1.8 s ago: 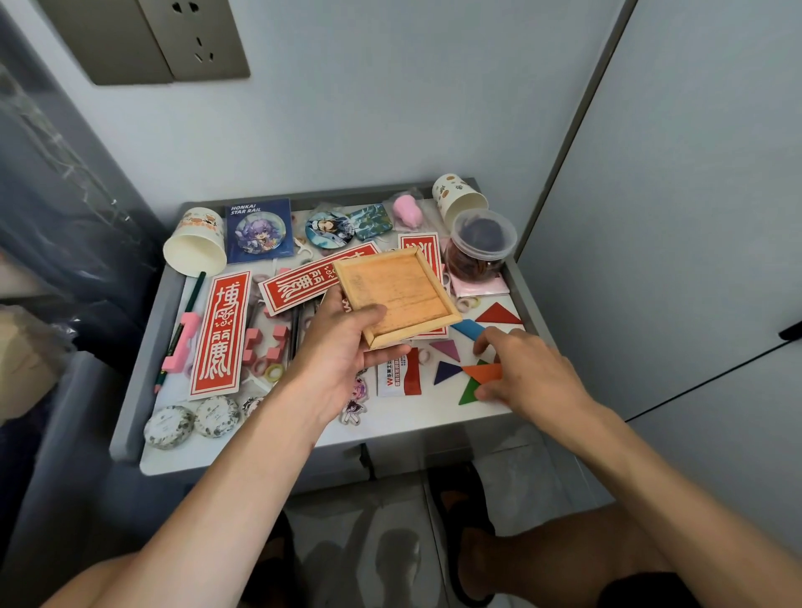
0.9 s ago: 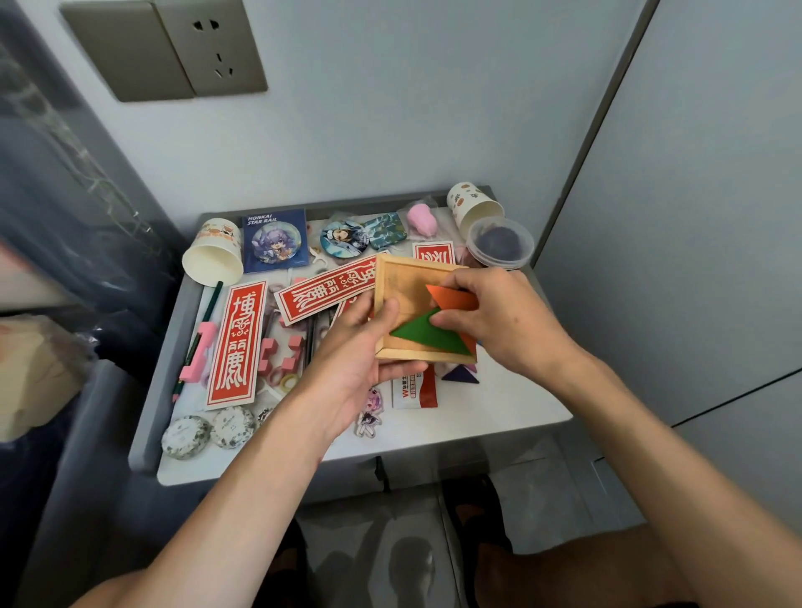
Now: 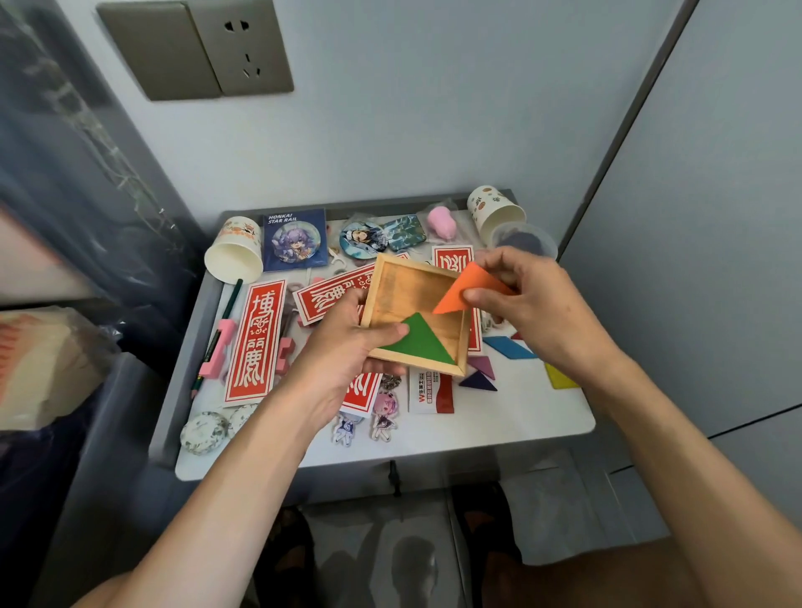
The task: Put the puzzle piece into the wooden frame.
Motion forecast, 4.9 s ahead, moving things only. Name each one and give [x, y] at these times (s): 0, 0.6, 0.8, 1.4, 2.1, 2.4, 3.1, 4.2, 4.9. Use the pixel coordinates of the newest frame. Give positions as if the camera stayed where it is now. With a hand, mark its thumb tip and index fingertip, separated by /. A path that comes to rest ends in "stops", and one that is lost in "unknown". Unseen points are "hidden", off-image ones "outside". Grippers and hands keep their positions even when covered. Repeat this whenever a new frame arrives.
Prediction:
large green triangle piece: [419, 341] [414, 342] [416, 345] [384, 311] [393, 313] [384, 310] [378, 312] [388, 310] [392, 308]
large orange triangle piece: [470, 287] [451, 328] [452, 334] [431, 333] [439, 337] [428, 333] [422, 336] [416, 353] [418, 352]
yellow square piece: [560, 376] hidden hidden hidden [563, 377] [518, 374] [496, 383] [471, 332] [446, 322]
small navy triangle piece: [477, 381] [477, 381] [477, 381] [477, 381] [477, 381] [477, 381] [478, 389] [454, 360] [459, 356]
left hand: [408, 329]/[398, 300] [402, 323]/[403, 292] [405, 324]/[407, 293] [426, 317]/[405, 291] [431, 321]/[415, 299] [422, 316]/[404, 296] [412, 313]/[397, 296] [413, 324]/[398, 288] [420, 323]/[403, 281]
right hand: [466, 290]/[464, 269] [436, 325]/[437, 297] [453, 285]/[459, 263] [456, 292]/[454, 297] [553, 389]/[554, 359] [505, 386]/[506, 363] [473, 395]/[481, 369] [446, 347]/[437, 345] [438, 325]/[433, 307]

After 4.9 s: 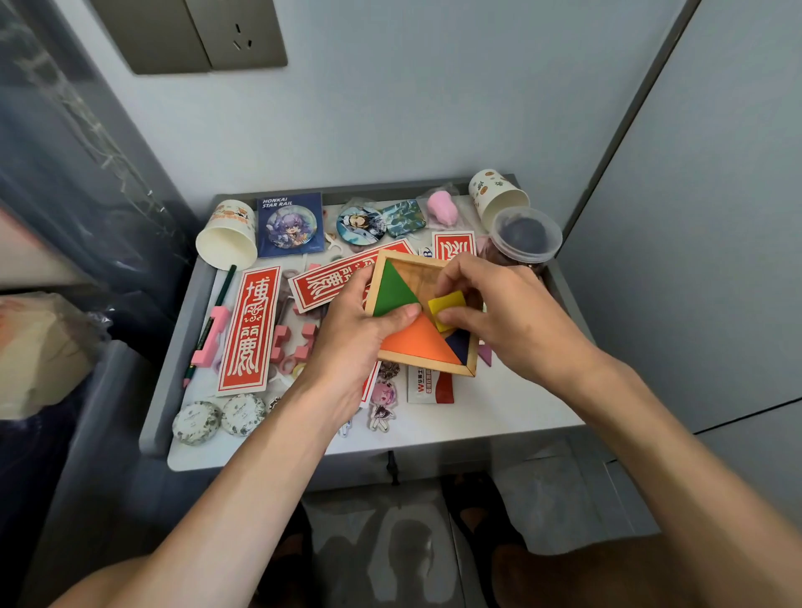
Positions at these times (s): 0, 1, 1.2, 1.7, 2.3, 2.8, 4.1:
square wooden puzzle frame: [422, 313] [403, 312] [409, 314] [403, 310] [396, 306] [406, 308] [440, 330]
large green triangle piece: [391, 295] [372, 294] [377, 297] [371, 293] [361, 294] [370, 298] [411, 331]
large orange triangle piece: [417, 341] [403, 341] [409, 343] [404, 339] [396, 333] [408, 337] [437, 358]
yellow square piece: [447, 310] [428, 312] [434, 316] [428, 312] [420, 304] [429, 306] [462, 333]
small navy triangle piece: [460, 345] [441, 337] [447, 341] [442, 336] [436, 327] [448, 327] [479, 359]
small lilac triangle piece: [485, 355] [485, 355] [485, 355] [485, 355] hidden hidden [437, 315]
blue parallelogram piece: [510, 337] [510, 337] [510, 337] [502, 340] hidden hidden [478, 286]
left hand: [420, 310]/[402, 267] [416, 308]/[392, 282] [420, 308]/[396, 284] [413, 302]/[391, 281] [385, 286]/[381, 279] [393, 293]/[391, 285] [429, 298]/[435, 290]
right hand: [438, 313]/[434, 294] [521, 277]/[509, 266] [507, 330]/[506, 309] [492, 344]/[495, 331] [479, 346]/[487, 329] [483, 347]/[497, 338] [425, 293]/[441, 301]

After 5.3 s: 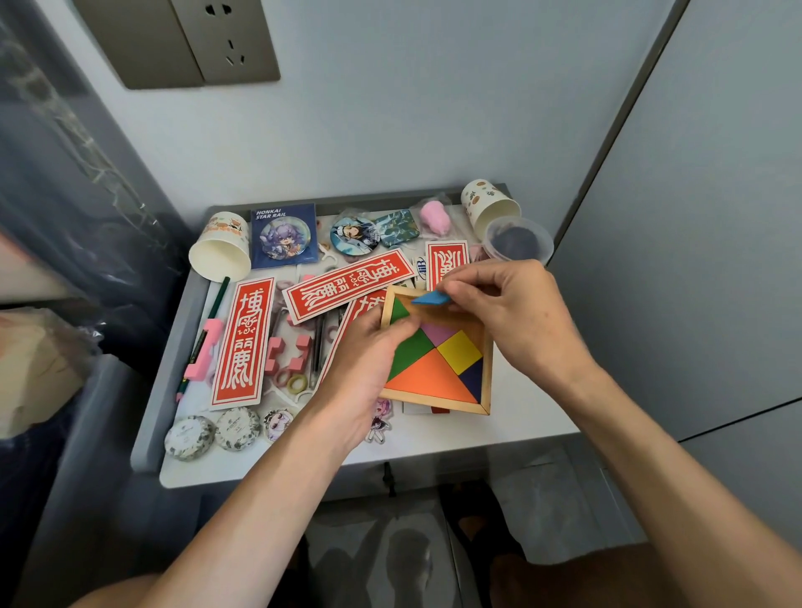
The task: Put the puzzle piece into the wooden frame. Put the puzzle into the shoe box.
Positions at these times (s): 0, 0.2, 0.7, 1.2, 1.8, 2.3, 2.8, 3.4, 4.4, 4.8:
square wooden puzzle frame: [436, 350] [437, 350] [436, 352] [435, 356] [427, 342] [419, 342] [401, 342] [327, 343] hidden outside
large green triangle piece: [407, 346] [408, 347] [410, 348] [406, 355] [401, 346] [394, 346] [374, 347] [287, 337] hidden outside
large orange triangle piece: [431, 377] [432, 379] [434, 380] [431, 384] [425, 371] [419, 371] [405, 372] [347, 372] outside outside
yellow square piece: [460, 352] [461, 354] [459, 355] [459, 356] [448, 341] [442, 341] [427, 342] [371, 331] outside outside
small navy triangle piece: [474, 379] [475, 380] [475, 382] [474, 383] [466, 364] [458, 365] [444, 365] [394, 356] outside outside
small lilac triangle piece: [437, 333] [438, 334] [438, 335] [435, 340] [425, 328] [420, 328] [405, 328] [339, 320] outside outside
blue parallelogram piece: [432, 298] [445, 307] [415, 306] [428, 319] [416, 310] [408, 309] [387, 307] [303, 305] hidden outside
red triangle piece: hidden hidden hidden hidden [521, 345] [495, 300] [424, 303] [353, 294] hidden outside
left hand: [421, 313]/[431, 307] [420, 312]/[431, 310] [421, 306]/[434, 303] [422, 309]/[431, 311] [409, 305]/[414, 306] [409, 312]/[409, 306] [390, 311]/[392, 305] [346, 361]/[337, 303] unknown
right hand: [445, 283]/[435, 283] [447, 299]/[435, 285] [426, 294]/[443, 292] [449, 305]/[450, 295] [525, 345]/[526, 329] [484, 298]/[480, 290] [428, 300]/[432, 278] [372, 300]/[374, 262] outside outside

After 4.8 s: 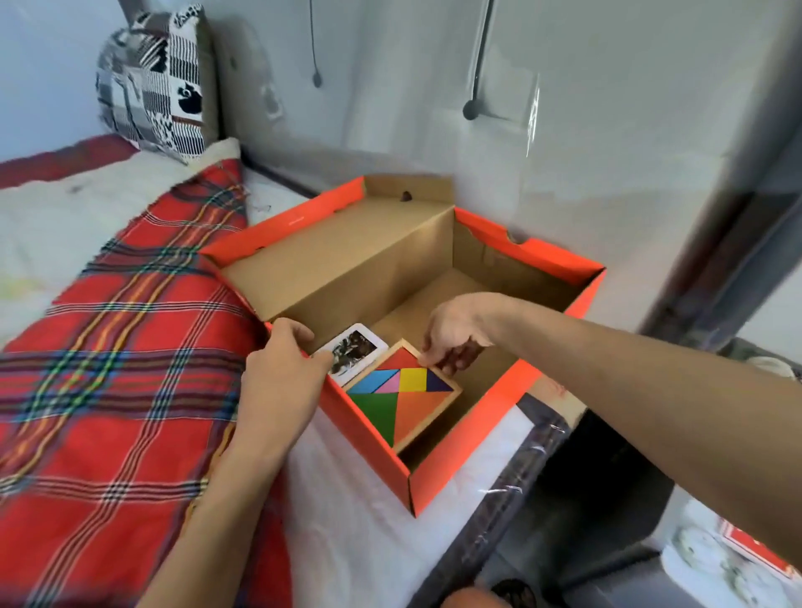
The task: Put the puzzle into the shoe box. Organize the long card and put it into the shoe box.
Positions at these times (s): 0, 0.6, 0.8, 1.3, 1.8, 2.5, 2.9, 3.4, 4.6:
square wooden puzzle frame: [399, 394] [391, 410] [390, 411] [390, 411] [411, 426] hidden hidden hidden hidden
large green triangle piece: [378, 410] [378, 421] [378, 422] [379, 421] [406, 448] hidden hidden hidden hidden
large orange triangle piece: [416, 411] [410, 427] [409, 428] [409, 426] hidden hidden hidden hidden hidden
yellow square piece: [412, 380] [405, 399] [404, 400] [404, 398] hidden hidden hidden hidden hidden
small navy triangle piece: [436, 384] [426, 402] [426, 403] [426, 402] hidden hidden hidden hidden hidden
small lilac triangle piece: [390, 385] [383, 403] [382, 404] [383, 403] hidden hidden hidden hidden hidden
blue parallelogram piece: [372, 382] [368, 397] [368, 398] [368, 397] [403, 428] hidden hidden hidden hidden
red triangle piece: [401, 360] [391, 378] [390, 379] [388, 379] [426, 405] hidden hidden hidden hidden
long red card with white lettering: [767, 505] [767, 505] [767, 505] [767, 505] [767, 505] [767, 505] [767, 505] outside outside
left hand: [322, 355]/[313, 339] [324, 357]/[319, 348] [323, 357]/[319, 348] [321, 353]/[319, 348] [572, 365]/[565, 350] outside/[792, 470] outside/[782, 483] outside outside
right hand: [422, 362]/[427, 360] [401, 369]/[418, 380] [406, 370]/[418, 374] [404, 367]/[415, 365] [660, 392]/[647, 387] outside outside outside outside

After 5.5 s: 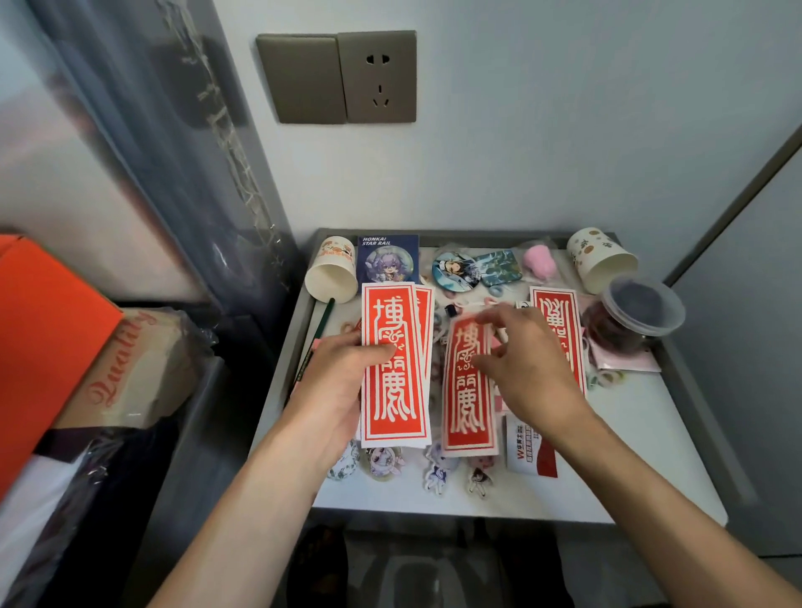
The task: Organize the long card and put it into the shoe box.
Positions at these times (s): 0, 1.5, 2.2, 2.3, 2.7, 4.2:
long red card with white lettering: [392, 364] [372, 319] [413, 355] [422, 360] [464, 331] [433, 300]
long red card with white lettering: [425, 351] [402, 355] [402, 426] [413, 433] [465, 346] [427, 302]
long red card with white lettering: [470, 382] [401, 387] [389, 449] [400, 460] [451, 354] [434, 299]
long red card with white lettering: [560, 332] [454, 310] [469, 332] [472, 326] [467, 333] [431, 300]
left hand: [399, 351]/[405, 341] [378, 310]/[385, 305] [422, 342]/[430, 325] [433, 346]/[436, 329] [462, 353]/[478, 367] [399, 350]/[416, 339]
right hand: [471, 353]/[474, 311] [490, 320]/[478, 301] [485, 304]/[487, 287] [471, 309]/[466, 295] [497, 281]/[514, 249] [419, 273]/[464, 237]

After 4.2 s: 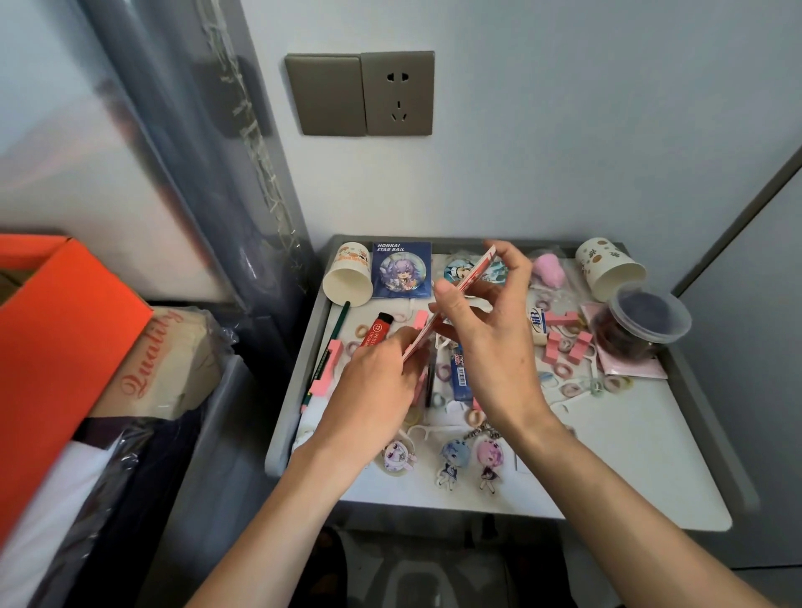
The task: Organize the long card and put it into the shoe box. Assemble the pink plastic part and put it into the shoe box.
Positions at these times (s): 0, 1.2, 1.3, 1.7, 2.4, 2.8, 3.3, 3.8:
long red card with white lettering: [449, 303] outside outside outside outside outside outside hidden
long red card with white lettering: [449, 303] outside outside outside outside hidden hidden hidden
long red card with white lettering: [449, 303] outside outside outside outside hidden hidden hidden
long red card with white lettering: [449, 303] outside outside outside outside hidden hidden hidden
pink notched plastic part: [326, 367] [326, 367] [326, 367] [326, 367] [326, 367] [326, 367] [326, 367] [341, 341]
left hand: [416, 350]/[432, 340] outside outside outside outside outside [320, 370]/[310, 347] [328, 354]/[330, 352]
right hand: [439, 278]/[481, 245] outside outside outside outside outside [460, 366]/[447, 371] [414, 327]/[412, 310]

